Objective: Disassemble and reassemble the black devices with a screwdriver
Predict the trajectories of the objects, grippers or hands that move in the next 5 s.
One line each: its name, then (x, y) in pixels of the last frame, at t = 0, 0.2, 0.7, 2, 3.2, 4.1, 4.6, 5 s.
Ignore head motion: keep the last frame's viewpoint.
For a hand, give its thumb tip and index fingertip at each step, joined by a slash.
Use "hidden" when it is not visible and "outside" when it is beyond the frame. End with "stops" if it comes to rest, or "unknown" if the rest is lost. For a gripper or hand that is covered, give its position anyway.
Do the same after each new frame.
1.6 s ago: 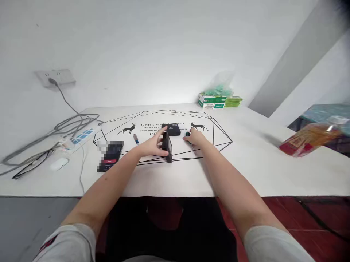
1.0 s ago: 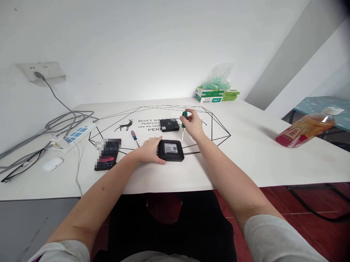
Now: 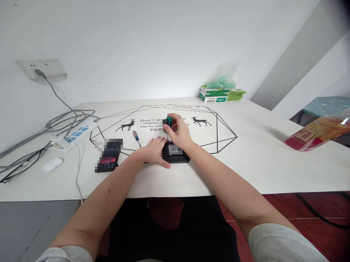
green and black screwdriver: (170, 124) (170, 124) (171, 127) (169, 129) (167, 126) (167, 125) (171, 122) (177, 118)
left hand: (172, 170)/(171, 140) (173, 170)/(171, 141) (173, 169)/(172, 142) (169, 171)/(168, 142) (168, 169)/(166, 144) (168, 169)/(166, 143) (168, 160)/(165, 141) (157, 139)/(158, 142)
right hand: (164, 126)/(166, 116) (165, 123)/(168, 117) (174, 120)/(168, 117) (176, 122)/(168, 119) (162, 127)/(166, 117) (164, 126)/(167, 112) (168, 123)/(173, 111) (175, 119)/(182, 109)

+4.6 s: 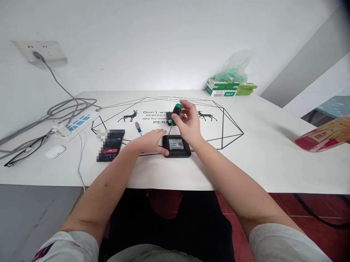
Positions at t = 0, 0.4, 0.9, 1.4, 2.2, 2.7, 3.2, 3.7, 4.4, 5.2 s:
green and black screwdriver: (176, 114) (183, 110) (186, 114) (186, 116) (182, 118) stops
left hand: (170, 153)/(168, 134) (160, 131)/(161, 135) (163, 134)/(163, 129) (172, 158)/(175, 136) (170, 157)/(172, 135) (170, 157)/(173, 134) (170, 158)/(173, 134) (167, 160)/(167, 131) stops
right hand: (172, 115)/(179, 102) (180, 111)/(188, 100) (184, 115)/(187, 105) (182, 119)/(187, 110) (186, 117)/(182, 110) (183, 113)/(182, 109) unknown

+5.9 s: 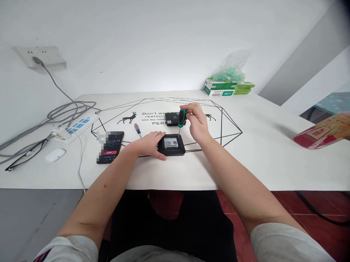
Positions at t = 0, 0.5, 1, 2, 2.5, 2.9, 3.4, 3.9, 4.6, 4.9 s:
green and black screwdriver: (182, 119) (182, 116) (184, 114) (172, 123) (170, 128) stops
left hand: (167, 160)/(166, 133) (167, 160)/(168, 132) (169, 141)/(167, 136) (164, 153)/(166, 137) (168, 156)/(170, 138) (171, 159)/(170, 137) stops
right hand: (186, 111)/(180, 110) (179, 116)/(183, 106) (182, 112)/(190, 102) (170, 123)/(175, 113) (165, 131)/(169, 119) (167, 129)/(168, 118) (173, 126)/(167, 121) (175, 120)/(170, 120) (174, 122)/(168, 118) (177, 119)/(171, 120)

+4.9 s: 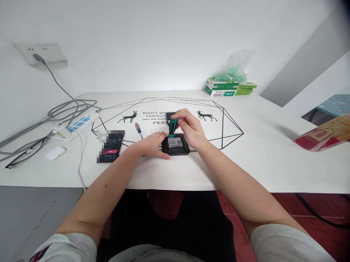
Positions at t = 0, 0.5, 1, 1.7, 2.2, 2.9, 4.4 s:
right hand: (178, 118)/(172, 119) (169, 128)/(174, 116) (176, 122)/(168, 117) (169, 127)/(175, 116) stops

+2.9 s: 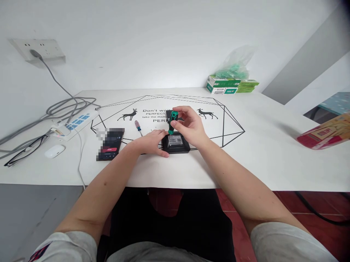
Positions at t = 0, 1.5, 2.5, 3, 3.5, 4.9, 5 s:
green and black screwdriver: (173, 122) (172, 123) (182, 112) (194, 109) (199, 122) (198, 127) (198, 127)
small blue and pink screwdriver: (138, 127) (138, 127) (138, 127) (140, 125) (142, 124) (146, 117) (142, 119)
left hand: (170, 157)/(171, 134) (170, 157)/(170, 135) (167, 136)/(164, 140) (148, 124)/(152, 125) (145, 117)/(143, 120) (152, 118)/(145, 106) (149, 120)/(140, 110)
right hand: (171, 122)/(173, 111) (170, 124)/(170, 111) (181, 112)/(186, 101) (193, 105)/(198, 99) (198, 125)/(198, 120) (171, 153)/(164, 132) (171, 153)/(164, 131)

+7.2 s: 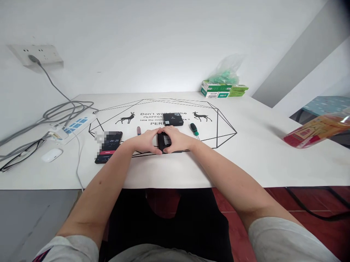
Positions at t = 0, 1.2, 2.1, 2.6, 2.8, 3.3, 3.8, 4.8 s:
black device cover with label: (166, 141) (169, 154) (171, 161) stops
black device case shell: (164, 143) (163, 140) (166, 142) (168, 142) (168, 141) (168, 140) (168, 138) (162, 134)
green circuit board: hidden (163, 138) (163, 140) (169, 142) (169, 139) (170, 130) (191, 130) (183, 135)
left hand: (161, 152)/(163, 132) (160, 150)/(161, 134) (162, 148)/(162, 132) (162, 148)/(160, 136) (162, 148)/(160, 136) (158, 131)/(165, 129) (162, 146)/(160, 141) (158, 143)/(156, 123)
right hand: (165, 151)/(157, 136) (181, 158)/(177, 143) (162, 138)/(160, 137) (161, 142)/(160, 141) (161, 139)/(160, 138) (173, 122)/(176, 126) (187, 123)/(190, 122) (187, 130)/(190, 127)

